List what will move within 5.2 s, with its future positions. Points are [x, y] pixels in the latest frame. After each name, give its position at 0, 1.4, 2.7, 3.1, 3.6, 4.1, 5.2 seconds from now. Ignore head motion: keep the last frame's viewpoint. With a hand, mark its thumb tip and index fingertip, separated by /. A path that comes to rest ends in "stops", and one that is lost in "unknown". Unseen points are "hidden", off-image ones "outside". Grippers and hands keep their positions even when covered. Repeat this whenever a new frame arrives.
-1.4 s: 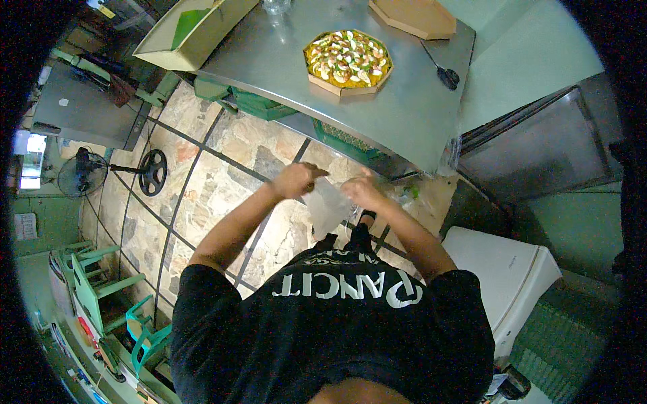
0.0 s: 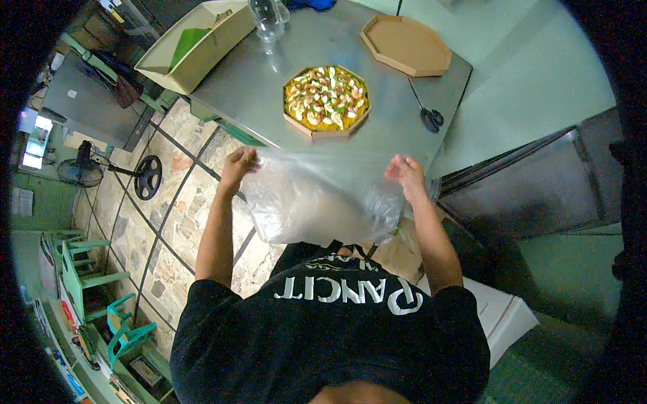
clear plastic sheet: [321, 194] [339, 155] [259, 135] [258, 130] [257, 125] [250, 85] [250, 85]
octagonal tray of noodles with toppings: [326, 100] [326, 100] [249, 99] [261, 65] stops
left hand: [251, 150]/[255, 155] [273, 124]/[290, 141] [229, 83]/[226, 88] [206, 123]/[195, 123] [243, 174]/[254, 172] [229, 129]/[219, 121] [333, 133]/[319, 127]
right hand: [396, 156]/[395, 161] [406, 120]/[386, 138] [298, 135]/[285, 144] [320, 132]/[325, 128] [259, 88]/[262, 73] [242, 64]/[244, 65] [418, 222]/[438, 215]

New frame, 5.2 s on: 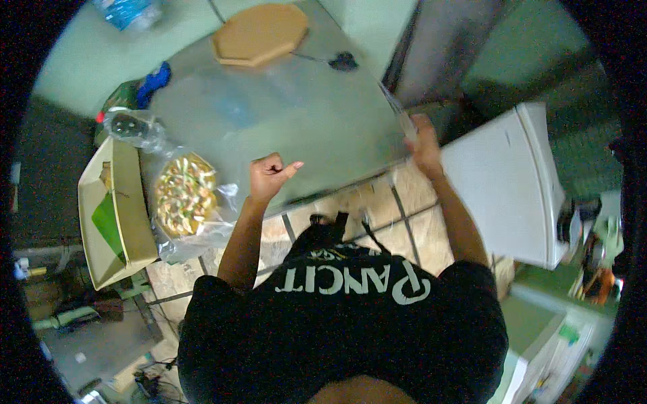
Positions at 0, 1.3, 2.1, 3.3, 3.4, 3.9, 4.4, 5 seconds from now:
thin white cord: hidden [370, 224] [370, 224] [365, 161] [362, 160] [323, 135] hidden hidden
left hand: [293, 165]/[278, 173] [301, 276]/[302, 267] [317, 254]/[315, 242] [361, 168]/[360, 172] [356, 170]/[353, 165] [329, 178]/[326, 179] [455, 194]/[451, 194] [456, 237]/[453, 236]
right hand: [411, 149]/[417, 129] [354, 283]/[355, 281] [367, 244]/[364, 235] [387, 151]/[387, 147] [388, 150]/[386, 143] [414, 352]/[413, 353] [345, 298]/[342, 298] [363, 311]/[356, 309]

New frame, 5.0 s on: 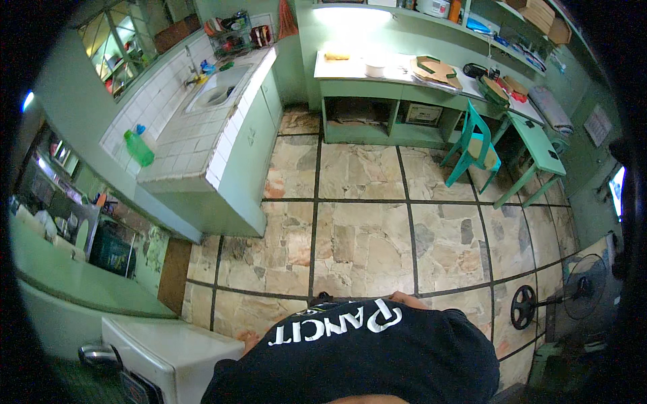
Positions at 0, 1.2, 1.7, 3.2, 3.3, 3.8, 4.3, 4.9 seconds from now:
left hand: [256, 327]/[257, 327] [307, 234]/[302, 241] [351, 166]/[348, 169] [418, 113]/[417, 113] [414, 115]/[415, 112] [409, 106]/[406, 107] [419, 118]/[418, 114] [414, 99]/[410, 103]
right hand: [385, 300]/[389, 302] [389, 211]/[390, 217] [432, 252]/[432, 259] [439, 127]/[439, 111] [437, 131]/[437, 112] [430, 109]/[431, 111] [430, 119]/[429, 114] [424, 104]/[423, 101]

